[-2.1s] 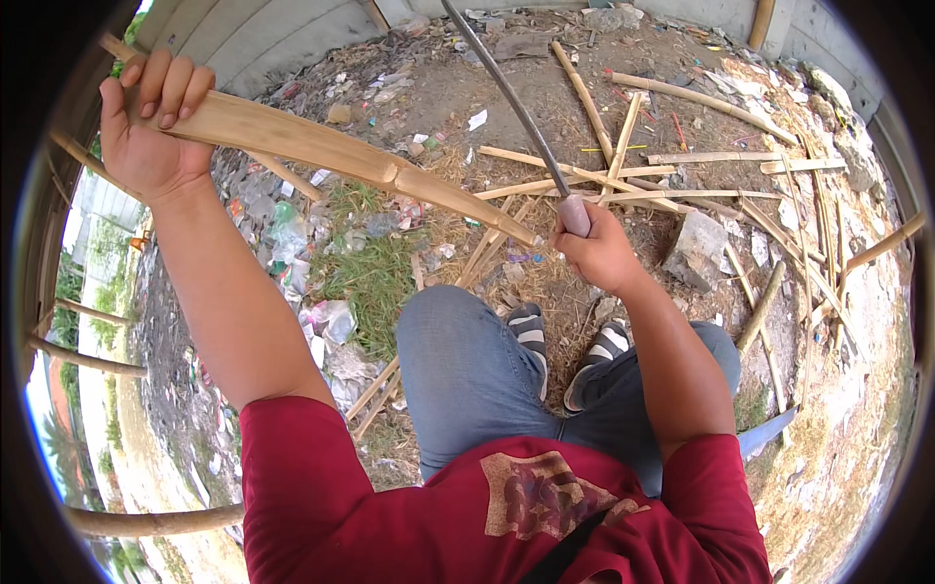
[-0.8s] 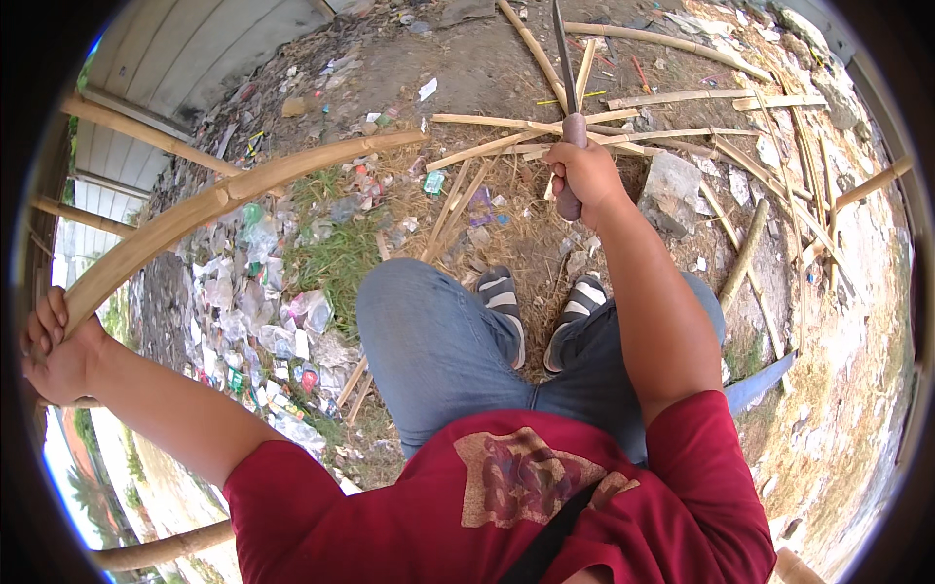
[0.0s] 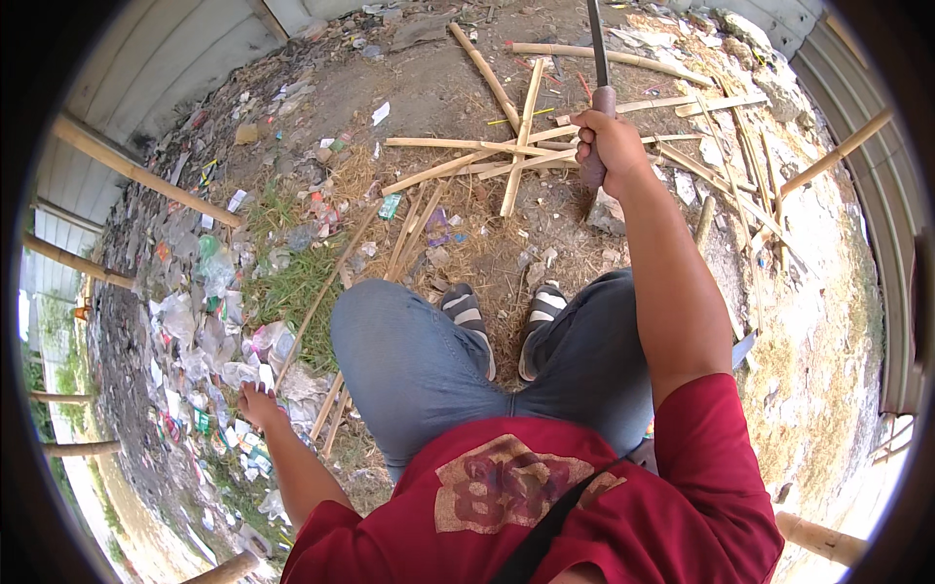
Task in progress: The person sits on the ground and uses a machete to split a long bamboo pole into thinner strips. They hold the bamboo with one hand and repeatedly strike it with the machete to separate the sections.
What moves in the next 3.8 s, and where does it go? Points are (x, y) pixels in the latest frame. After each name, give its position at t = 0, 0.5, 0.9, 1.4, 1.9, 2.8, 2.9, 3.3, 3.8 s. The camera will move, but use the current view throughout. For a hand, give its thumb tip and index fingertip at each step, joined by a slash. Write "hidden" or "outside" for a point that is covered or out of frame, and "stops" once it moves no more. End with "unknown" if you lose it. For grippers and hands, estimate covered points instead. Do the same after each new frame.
machete: (602, 73) (602, 128) (594, 118) (594, 114) (601, 108) (589, 114) (590, 115) (598, 116) (581, 111)
long split bamboo strip: (567, 155) (567, 155) (567, 155) (573, 135) (469, 106) (403, 100) (399, 112) (351, 160) (341, 109)
left hand: (245, 383)/(244, 382) (395, 120)/(393, 126) (489, 191)/(481, 174) (481, 178)/(477, 178) (312, 142)/(307, 131) (103, 153)/(99, 137) (93, 181)/(88, 165) unknown
right hand: (576, 119)/(583, 123) (584, 147)/(591, 152) (580, 143)/(582, 149) (577, 139)/(580, 143) (579, 136)/(587, 143) (577, 155)/(583, 159) (578, 156)/(584, 161) stops

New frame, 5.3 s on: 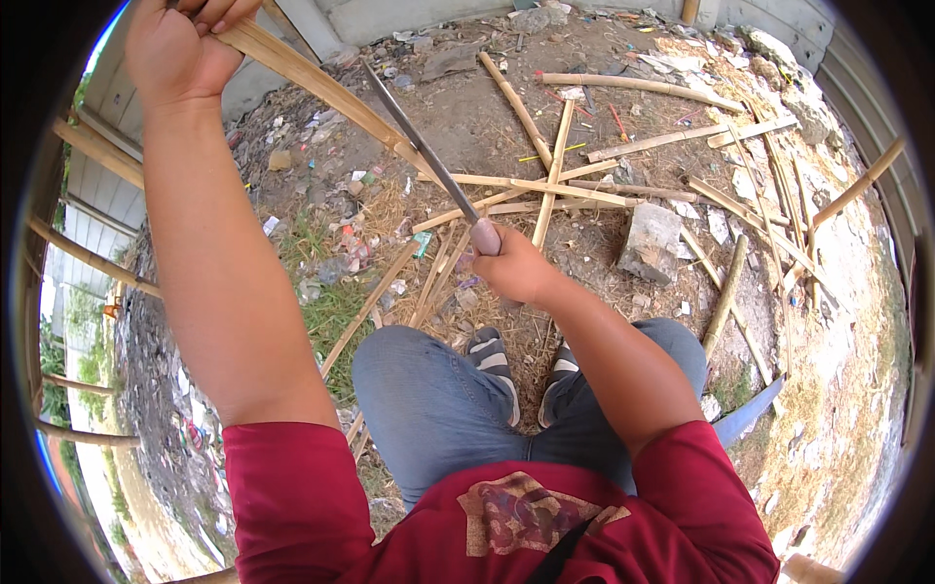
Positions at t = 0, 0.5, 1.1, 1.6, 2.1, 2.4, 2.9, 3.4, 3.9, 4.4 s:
machete: (440, 171) (417, 194) (431, 218) (412, 196) (386, 195) (456, 238) (474, 84) (536, 50) (642, 91) (643, 79)
long split bamboo strip: (392, 139) (363, 155) (369, 160) (376, 153) (362, 152) (350, 160) (433, 143) (510, 88) (586, 123) (599, 114)
right hand: (472, 267)/(477, 258) (456, 281)/(459, 275) (455, 292)/(459, 274) (444, 287)/(450, 266) (439, 289)/(440, 267) (469, 295)/(476, 285) (461, 190)/(477, 173) (492, 157)/(511, 148) (580, 133)/(595, 140) (584, 131)/(601, 138)

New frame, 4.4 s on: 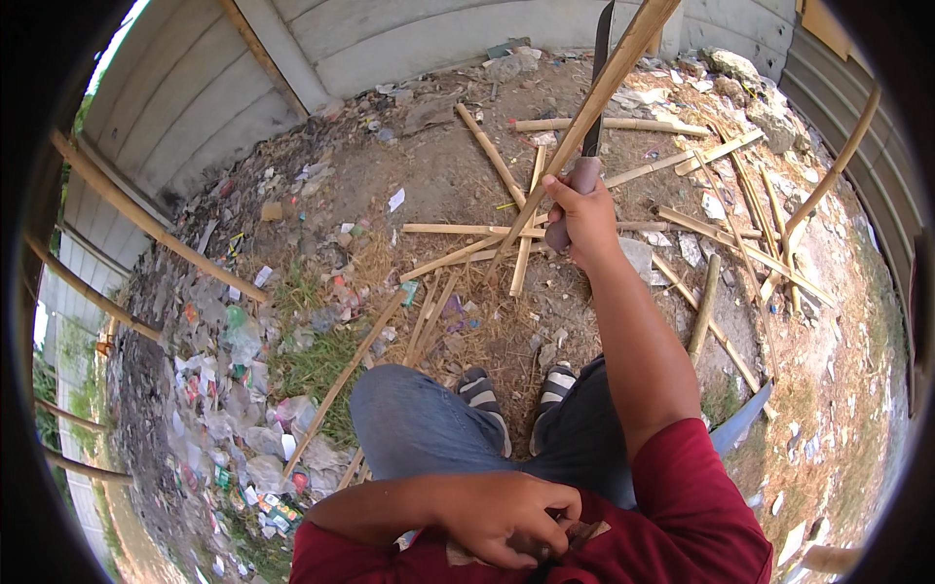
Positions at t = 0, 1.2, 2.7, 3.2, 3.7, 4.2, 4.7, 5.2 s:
machete: (595, 124) (626, 145) (411, 208) (392, 221) (373, 222) (397, 248) (401, 261) (400, 265)
long split bamboo strip: (558, 162) (580, 188) (376, 205) (364, 219) (357, 222) (354, 220) (349, 225) (343, 234)
right hand: (546, 179)/(562, 183) (580, 187)/(589, 192) (445, 295)/(459, 280) (442, 314)/(445, 303) (436, 319)/(439, 309) (430, 325)/(433, 314) (426, 334)/(429, 321) (432, 338)/(435, 331)

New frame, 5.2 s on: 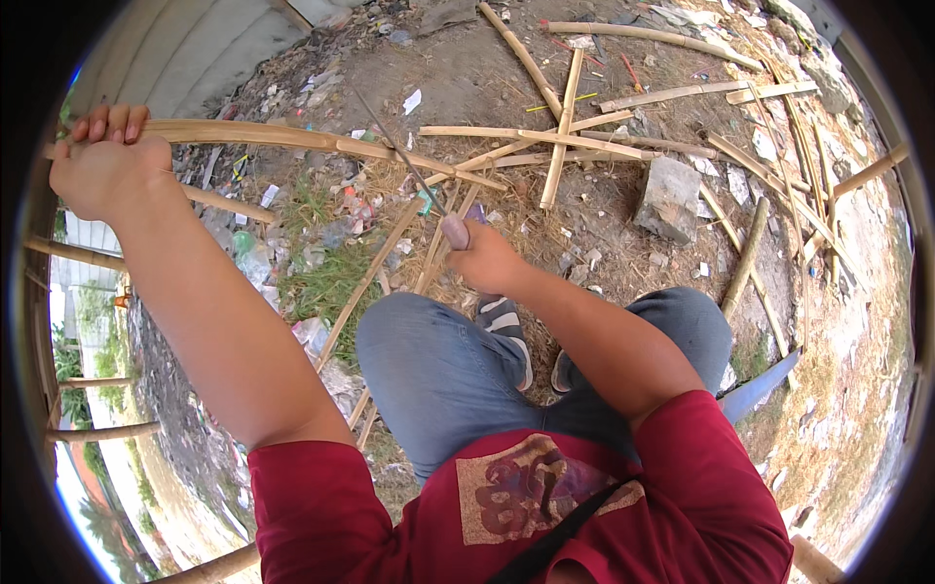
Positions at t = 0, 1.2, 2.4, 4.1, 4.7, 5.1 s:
machete: (413, 172) (406, 164) (347, 173) (400, 199) (400, 185) (370, 174)
long split bamboo strip: (335, 143) (346, 138) (324, 166) (309, 197) (310, 197) (299, 196)
left hand: (72, 142)/(87, 136) (77, 123)/(87, 118) unknown
right hand: (451, 258)/(455, 249) (459, 252)/(464, 240) (429, 265)/(429, 246) (455, 269)/(458, 253) (459, 264)/(461, 256) (448, 264)/(448, 249)

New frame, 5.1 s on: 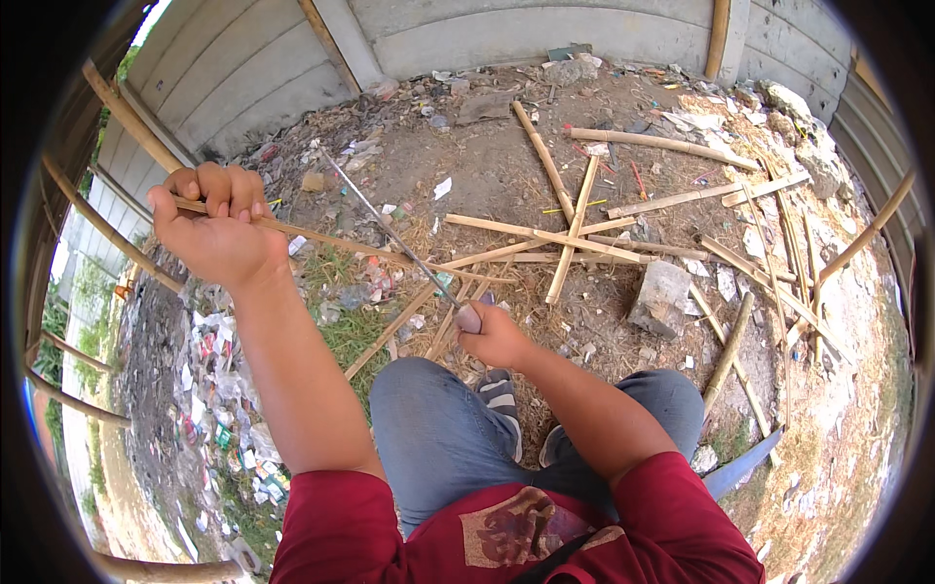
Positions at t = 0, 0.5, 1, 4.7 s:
machete: (406, 251) (409, 238) (413, 232) (522, 169)
long split bamboo strip: (380, 254) (374, 249) (381, 238) (539, 195)
left hand: (154, 189)/(194, 189) (159, 177)/(202, 182) (175, 143)/(223, 153) unknown
right hand: (461, 340)/(462, 327) (454, 333)/(462, 322) (447, 331)/(455, 319) (503, 258)/(512, 252)

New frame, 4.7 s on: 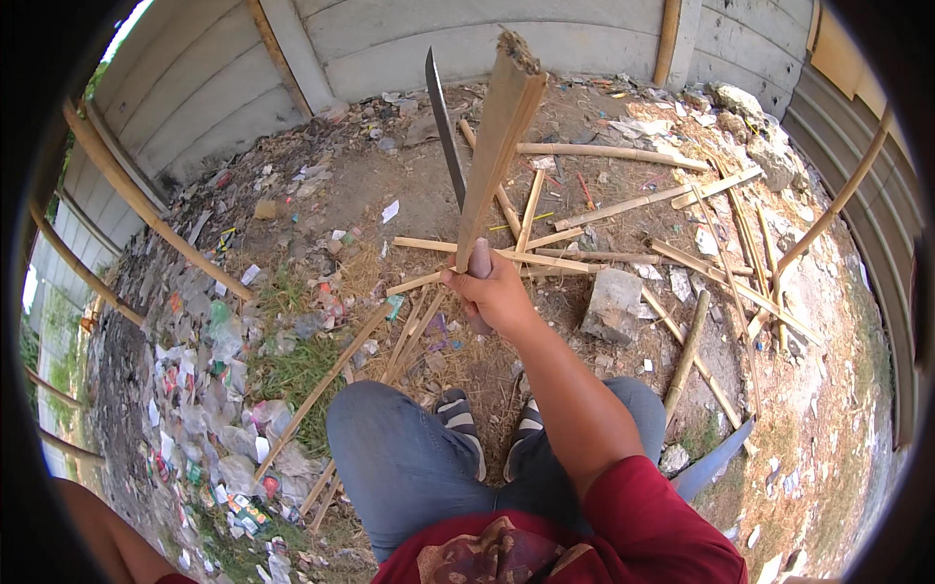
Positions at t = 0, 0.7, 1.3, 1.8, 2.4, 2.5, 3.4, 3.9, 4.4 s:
machete: (459, 187) (437, 197) (447, 196) (426, 196) (386, 232) (403, 240) (377, 228) (413, 266) (434, 290)
long split bamboo strip: (476, 212) (449, 212) (426, 239) (362, 238) (322, 228) (333, 230) (332, 214) (342, 210) (344, 206)
right hand: (444, 278)/(453, 271) (432, 279)/(443, 269) (425, 280)/(444, 269) (421, 284)/(439, 280) (418, 349)/(422, 336) (429, 349)/(434, 338) (406, 337)/(411, 326) (422, 343)/(425, 337) (431, 348)/(433, 341)

